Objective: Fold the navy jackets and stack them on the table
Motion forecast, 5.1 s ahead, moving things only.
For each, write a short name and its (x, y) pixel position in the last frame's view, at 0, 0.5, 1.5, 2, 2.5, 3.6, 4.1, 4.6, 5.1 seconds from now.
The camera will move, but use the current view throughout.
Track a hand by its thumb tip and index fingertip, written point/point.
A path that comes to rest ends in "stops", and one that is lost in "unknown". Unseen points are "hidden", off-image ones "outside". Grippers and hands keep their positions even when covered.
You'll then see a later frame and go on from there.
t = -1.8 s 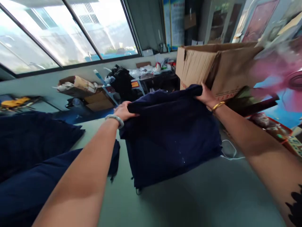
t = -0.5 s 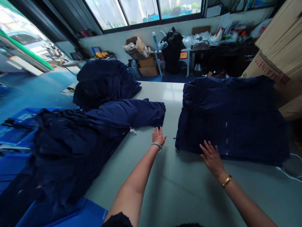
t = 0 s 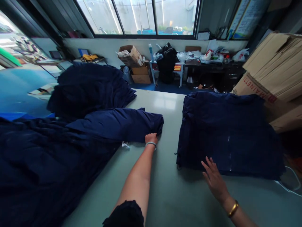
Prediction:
navy jacket: (125, 125) (131, 156) hidden outside outside outside outside hidden outside
left hand: (158, 136)/(158, 135) (150, 175)/(153, 175) outside (191, 207)/(184, 187) (190, 216)/(187, 198) (204, 219)/(199, 192) (204, 222)/(204, 214) outside outside/(185, 218)
right hand: (203, 173)/(200, 162) (183, 173)/(181, 175) outside outside (249, 214)/(245, 206) outside/(258, 218) outside outside outside

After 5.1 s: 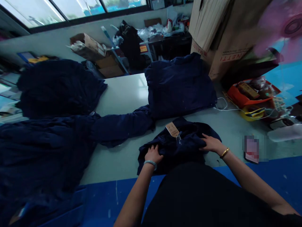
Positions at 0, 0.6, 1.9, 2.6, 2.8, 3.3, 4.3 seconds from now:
navy jacket: (179, 144) (174, 143) (186, 121) (181, 126) (182, 126) (181, 124) (184, 135)
left hand: (162, 155)/(158, 145) (158, 143)/(151, 147) (120, 116)/(117, 110) (174, 150)/(172, 140) (176, 163)/(172, 149) (164, 155)/(169, 150) (173, 158)/(170, 148)
right hand: (200, 148)/(199, 139) (199, 134)/(203, 137) (266, 102)/(250, 97) (201, 141)/(196, 133) (208, 143)/(213, 132) (212, 136)/(211, 128) (205, 142)/(204, 135)

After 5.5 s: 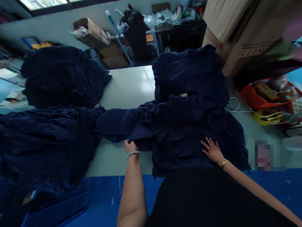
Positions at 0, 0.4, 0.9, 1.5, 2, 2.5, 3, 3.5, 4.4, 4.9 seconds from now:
navy jacket: hidden (195, 132) (195, 133) (194, 135) (191, 135) (186, 133) (187, 132) (187, 136) (188, 134) (185, 134)
right hand: (204, 149)/(201, 141) (204, 150)/(201, 141) (194, 138)/(192, 134) (184, 134)/(178, 132) (211, 141)/(208, 135) (201, 139)/(199, 132) (202, 138)/(200, 132) (236, 135)/(237, 134) (217, 133)/(216, 127) (217, 125)/(217, 126)

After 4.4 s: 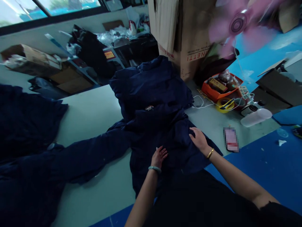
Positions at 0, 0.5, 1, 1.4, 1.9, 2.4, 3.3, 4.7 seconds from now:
left hand: (157, 147)/(162, 146) (161, 147)/(164, 145) (148, 151)/(156, 151) (150, 154)/(147, 150) (152, 145)/(145, 138) (160, 150)/(150, 141) (147, 118)/(146, 112) (154, 128)/(151, 129)
right hand: (190, 135)/(188, 129) (187, 128)/(188, 128) (180, 140)/(178, 133) (191, 134)/(190, 126) (186, 123)/(182, 120) (182, 112)/(180, 111) (158, 111)/(154, 109) (155, 123)/(158, 120)

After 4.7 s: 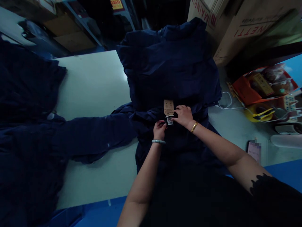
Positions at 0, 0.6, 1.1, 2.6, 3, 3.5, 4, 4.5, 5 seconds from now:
navy jacket: (177, 144) (178, 144) (183, 145) (179, 142) (178, 140) (179, 102) (171, 76) stops
left hand: (167, 123)/(163, 122) (167, 126)/(164, 125) (156, 120)/(151, 113) (155, 138)/(153, 133) (150, 142)/(149, 132) (136, 102)/(132, 92) (132, 34)/(113, 27) (147, 53)/(139, 43) (140, 127)/(128, 123)
right hand: (170, 117)/(173, 113) (172, 110)/(170, 110) (183, 102)/(183, 105) (198, 119)/(197, 119) (209, 115)/(207, 117) (237, 69)/(236, 61) (199, 13)/outside (192, 51)/(195, 42) (188, 118)/(187, 109)

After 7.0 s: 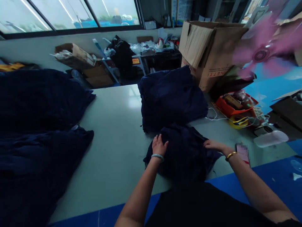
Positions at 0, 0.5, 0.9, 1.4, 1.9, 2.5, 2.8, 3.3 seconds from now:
navy jacket: (183, 153) (185, 153) (182, 153) (183, 156) (188, 156) (180, 145) (180, 147) (178, 148)
left hand: (167, 142)/(161, 136) (160, 151)/(157, 143) unknown

